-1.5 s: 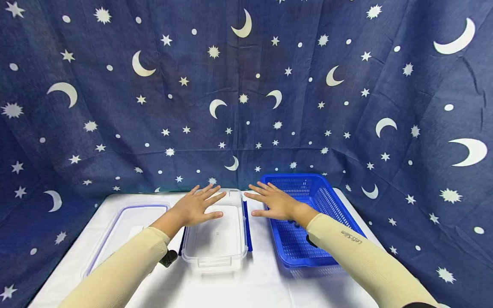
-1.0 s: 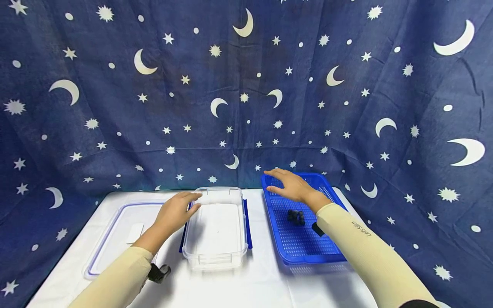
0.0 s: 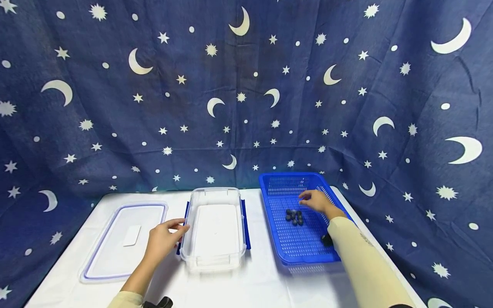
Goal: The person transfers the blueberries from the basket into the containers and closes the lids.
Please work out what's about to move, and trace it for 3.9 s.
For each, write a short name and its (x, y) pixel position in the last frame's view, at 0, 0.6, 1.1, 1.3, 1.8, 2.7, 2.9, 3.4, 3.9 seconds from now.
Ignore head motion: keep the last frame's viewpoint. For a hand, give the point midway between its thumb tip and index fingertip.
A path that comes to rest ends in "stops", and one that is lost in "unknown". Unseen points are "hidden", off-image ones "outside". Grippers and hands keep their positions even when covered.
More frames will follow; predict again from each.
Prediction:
dark blueberry: (299, 213) (299, 213) (298, 213) (298, 213) (298, 212) (297, 208) (295, 206) (288, 203) (281, 201)
right hand: (302, 202) (303, 213) (302, 214) (302, 215) (302, 215) (301, 209) (299, 207) (291, 204) (284, 201)

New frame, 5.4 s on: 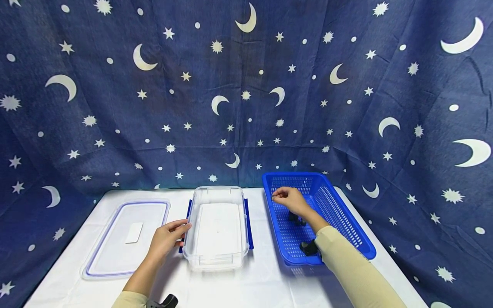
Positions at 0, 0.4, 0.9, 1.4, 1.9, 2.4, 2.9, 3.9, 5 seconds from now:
dark blueberry: (273, 199) (268, 197) (258, 194) (249, 189) (241, 188) (230, 186) (220, 186) (211, 200) (211, 215)
right hand: (274, 199) (270, 197) (260, 195) (251, 191) (242, 190) (231, 188) (221, 187) (212, 202) (212, 216)

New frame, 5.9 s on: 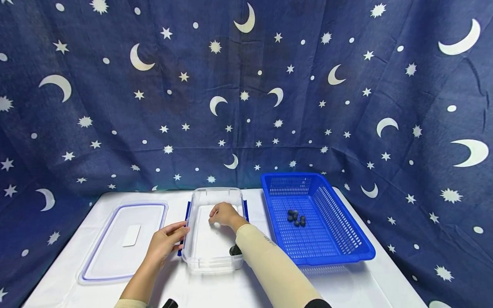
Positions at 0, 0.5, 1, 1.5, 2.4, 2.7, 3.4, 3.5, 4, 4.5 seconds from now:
right hand: (211, 222) (208, 208) (241, 188) (285, 184) (303, 210) (300, 212) stops

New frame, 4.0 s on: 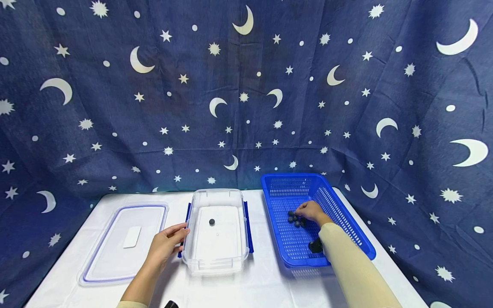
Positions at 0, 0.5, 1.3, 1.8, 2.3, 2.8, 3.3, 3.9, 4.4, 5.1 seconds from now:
dark blueberry: (295, 214) (295, 211) (286, 202) (279, 197) (272, 194) (265, 195) (259, 195) (251, 193) (245, 192) (233, 192)
right hand: (300, 215) (299, 213) (289, 203) (281, 197) (274, 194) (267, 196) (261, 196) (253, 195) (247, 192) (235, 193)

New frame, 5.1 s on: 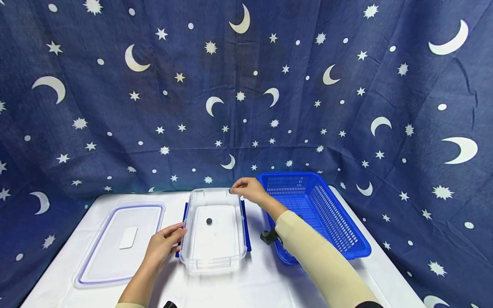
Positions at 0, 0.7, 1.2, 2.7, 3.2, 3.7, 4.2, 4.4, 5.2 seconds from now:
dark blueberry: (230, 191) (219, 194) (216, 192) (211, 213) stops
right hand: (232, 192) (220, 193) (216, 193) (213, 213) (213, 212) (228, 184) (275, 183) (285, 187) (290, 210)

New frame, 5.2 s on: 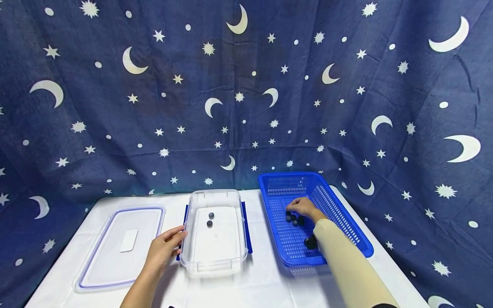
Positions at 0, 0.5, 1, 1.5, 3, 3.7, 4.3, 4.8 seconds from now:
dark blueberry: (288, 213) (288, 214) (288, 213) (286, 208) (269, 197) (257, 194) (250, 192) (240, 191)
right hand: (291, 211) (290, 215) (291, 214) (289, 207) (271, 197) (260, 195) (251, 193) (240, 192)

